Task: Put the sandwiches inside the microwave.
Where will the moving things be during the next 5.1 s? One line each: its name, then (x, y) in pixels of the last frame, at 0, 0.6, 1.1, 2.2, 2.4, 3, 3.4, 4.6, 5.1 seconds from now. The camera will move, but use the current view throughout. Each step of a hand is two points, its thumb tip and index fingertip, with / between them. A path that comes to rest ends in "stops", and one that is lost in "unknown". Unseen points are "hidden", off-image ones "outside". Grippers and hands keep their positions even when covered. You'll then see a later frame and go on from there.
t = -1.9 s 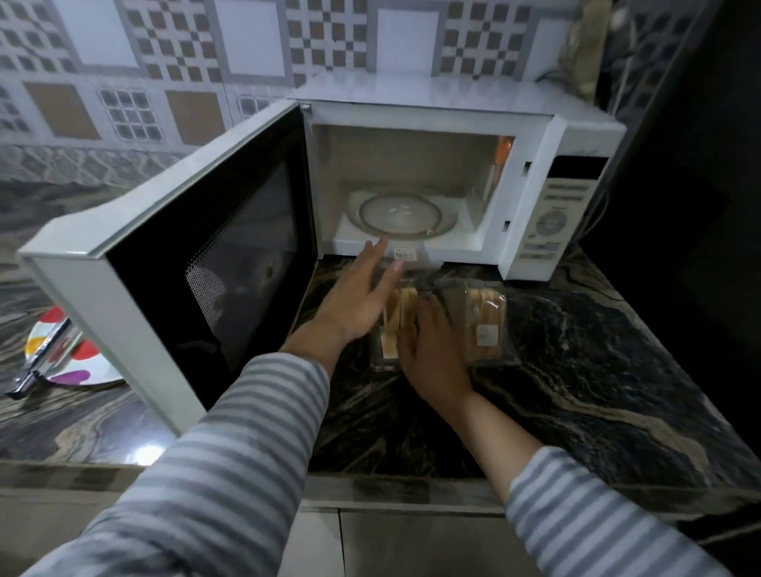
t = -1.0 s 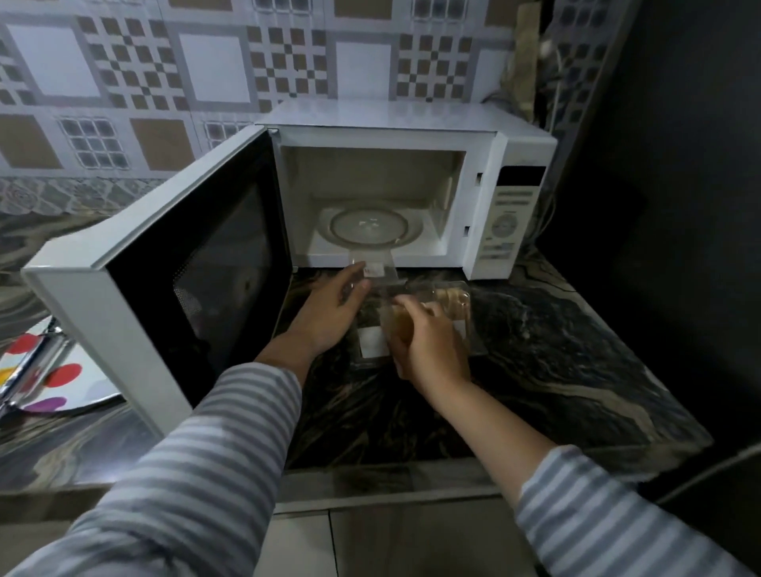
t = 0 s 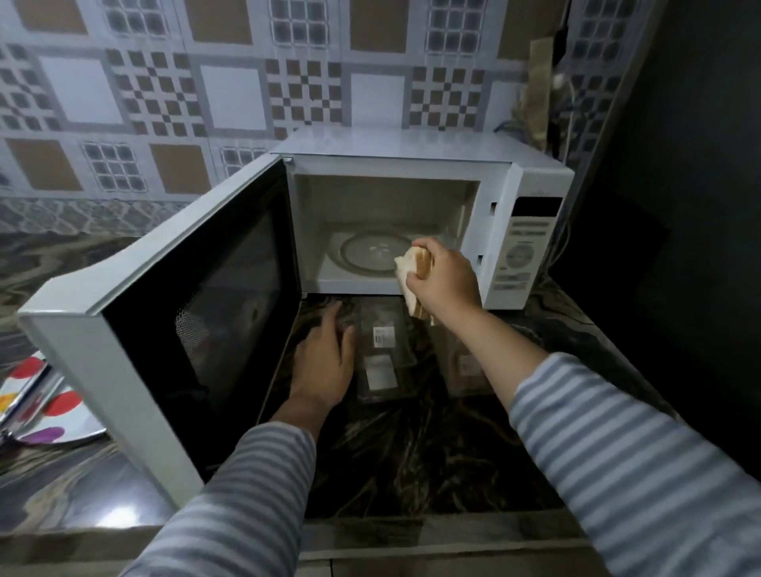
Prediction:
triangular white-bread sandwich: (415, 280) (375, 237) (366, 240) stops
triangular white-bread sandwich: (461, 360) (461, 360) (461, 360) (461, 360) (461, 360) (461, 360) (461, 360) (460, 353) (552, 389)
clear plastic sandwich container: (461, 364) (461, 364) (461, 364) (467, 350) (469, 355) (465, 352) (469, 352) (473, 294) (482, 331)
left hand: (349, 324)/(337, 299) (353, 329)/(349, 312) (353, 329)/(350, 314) (473, 362)/(473, 329) (471, 393)/(452, 327) (470, 388)/(439, 345) (468, 392)/(445, 341) (470, 272)/(468, 272) (485, 345)/(490, 334)
right hand: (408, 272)/(410, 245) (370, 228)/(372, 219) (358, 235)/(362, 217) (481, 394)/(474, 373) (480, 395)/(472, 385) (478, 391)/(468, 387) (488, 379)/(473, 358) (467, 322)/(462, 312) (556, 376)/(556, 344)

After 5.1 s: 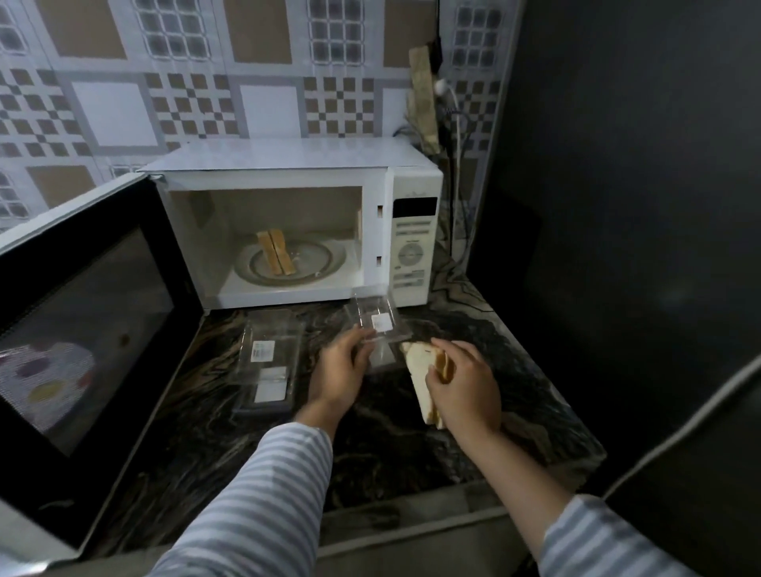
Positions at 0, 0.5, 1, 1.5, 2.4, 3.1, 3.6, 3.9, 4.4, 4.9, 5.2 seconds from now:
triangular white-bread sandwich: (428, 378) (441, 360) (361, 276) (318, 257) (305, 247) stops
clear plastic sandwich container: (266, 363) (266, 363) (266, 363) (266, 363) (266, 363) (271, 364) (282, 391) stops
left hand: (372, 344)/(378, 332) (380, 368)/(381, 357) (316, 299)/(314, 290) (246, 330)/(247, 313) (255, 336)/(260, 323) (246, 357)/(254, 348) (268, 433)/(257, 390) (270, 436)/(257, 392) (251, 393)/(235, 351) (366, 336)/(353, 312) (370, 355)/(362, 333)
right hand: (432, 365)/(433, 335) (446, 342)/(444, 312) (361, 261)/(351, 239) (312, 242)/(315, 226) (299, 238)/(304, 220) (279, 368)/(293, 344) (299, 419)/(299, 399) (304, 423)/(299, 400) (325, 384)/(324, 376) (404, 319)/(406, 305) (400, 344)/(396, 328)

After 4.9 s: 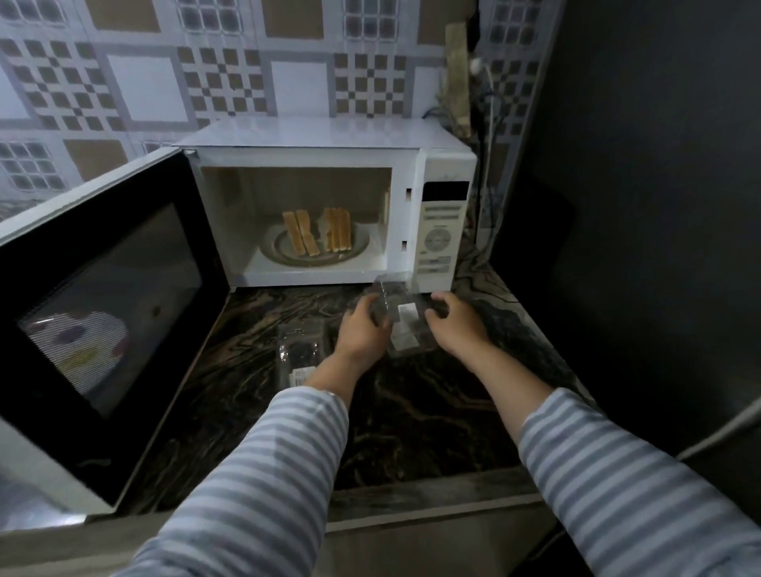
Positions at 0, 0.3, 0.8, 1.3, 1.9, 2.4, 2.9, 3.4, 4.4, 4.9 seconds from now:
clear plastic sandwich container: (302, 357) (302, 357) (302, 357) (302, 357) (301, 352) (302, 330) (252, 212) (272, 92) (288, 109) (281, 105)
clear plastic sandwich container: (403, 318) (400, 320) (407, 357) (405, 368) (401, 356) (391, 339) (361, 220) (359, 92) (355, 108) (359, 107)
left hand: (391, 319)/(378, 296) (393, 339)/(386, 317) (393, 388)/(387, 358) (392, 390)/(375, 361) (332, 362)/(298, 324) (329, 335)/(293, 288) (286, 216)/(231, 152) (295, 88)/(249, 28) (297, 84)/(266, 50) (287, 240)/(275, 209)
right hand: (430, 305)/(432, 291) (423, 330)/(420, 313) (432, 392)/(430, 368) (432, 388)/(437, 370) (381, 363)/(408, 317) (369, 338)/(399, 289) (332, 219)/(369, 153) (333, 74)/(368, 20) (335, 86)/(362, 66) (329, 256)/(350, 241)

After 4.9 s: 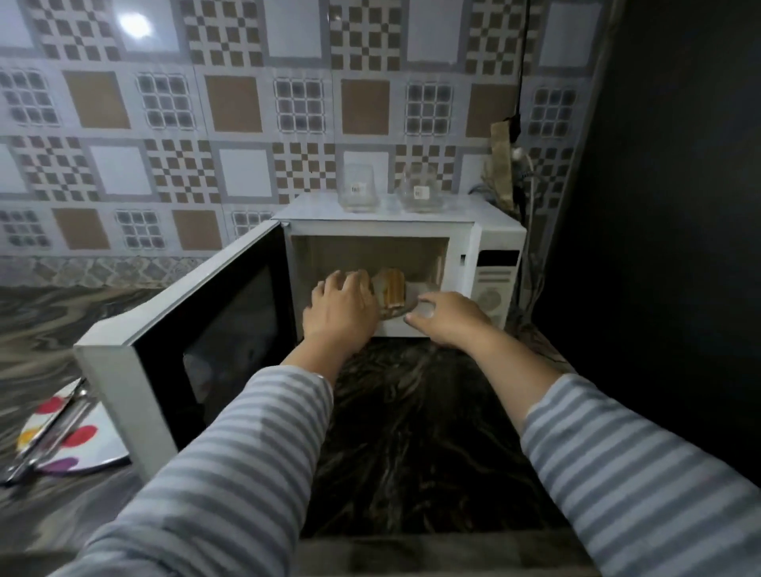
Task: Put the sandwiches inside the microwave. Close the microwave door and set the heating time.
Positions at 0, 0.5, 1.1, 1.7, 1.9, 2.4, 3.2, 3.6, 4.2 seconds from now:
white microwave door with dark window: (216, 347) (216, 347) (216, 347) (261, 345) (280, 349) (335, 324) (359, 293) stops
left hand: (370, 297)/(358, 271) (339, 528)/(315, 474) (105, 515)/(90, 454) (159, 447)/(116, 333) (225, 447)/(174, 314) (412, 376)/(377, 258) (468, 318)/(441, 250) (459, 326)/(432, 256) (465, 330)/(454, 281)
right hand: (402, 311)/(417, 299) (372, 535)/(394, 506) (128, 509)/(206, 399) (111, 416)/(115, 318) (193, 409)/(217, 315) (402, 354)/(439, 269) (468, 287)/(485, 226) (460, 290)/(482, 235) (460, 301)/(480, 241)

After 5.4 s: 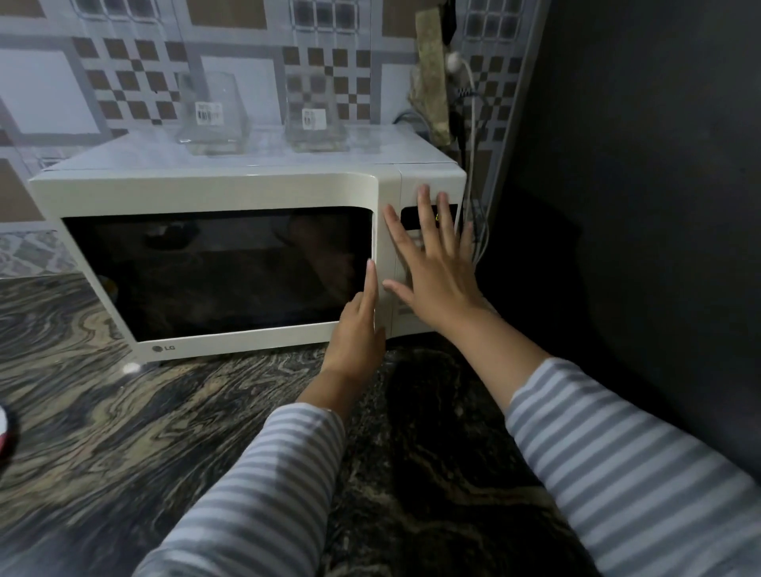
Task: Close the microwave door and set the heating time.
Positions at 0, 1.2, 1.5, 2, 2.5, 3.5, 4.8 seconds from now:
left hand: (381, 328)/(368, 260) (395, 382)/(370, 343) (394, 381)/(370, 343) (393, 382)/(370, 344) (393, 383)/(370, 346) (394, 385)/(371, 346) (390, 382)/(366, 337)
right hand: (384, 279)/(392, 202) (415, 326)/(426, 276) (418, 321)/(426, 269) (410, 331)/(413, 293) (413, 378)/(415, 355) (414, 381)/(414, 356) (419, 347)/(422, 295)

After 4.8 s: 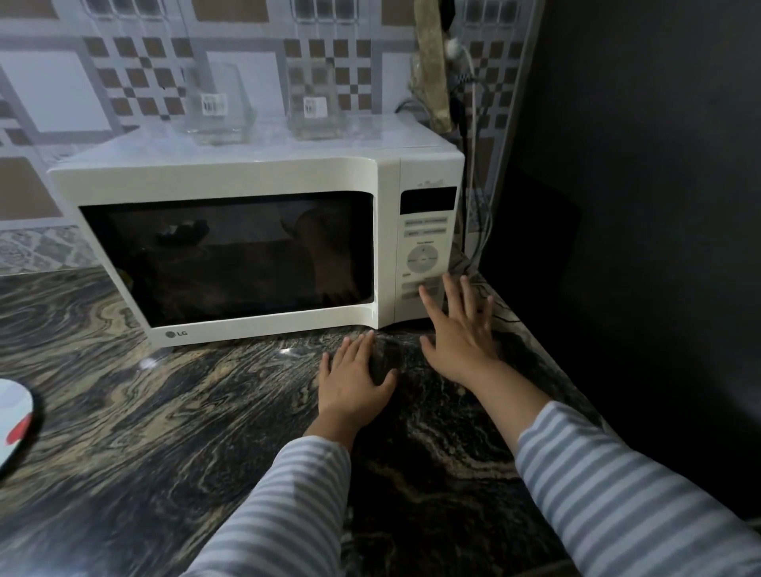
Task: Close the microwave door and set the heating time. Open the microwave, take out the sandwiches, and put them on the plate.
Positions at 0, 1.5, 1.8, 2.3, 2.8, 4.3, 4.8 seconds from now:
white microwave door with dark window: (235, 256) (240, 260) (244, 258) (246, 266) (200, 320) outside outside
left hand: (393, 365)/(369, 322) (392, 282)/(376, 215) (310, 226)/(298, 174) (293, 212)/(250, 150) (187, 246)/(177, 185) outside outside
right hand: (421, 330)/(423, 279) (382, 225)/(384, 151) (372, 185)/(372, 125) (346, 215)/(349, 149) (252, 305)/(263, 191) outside outside

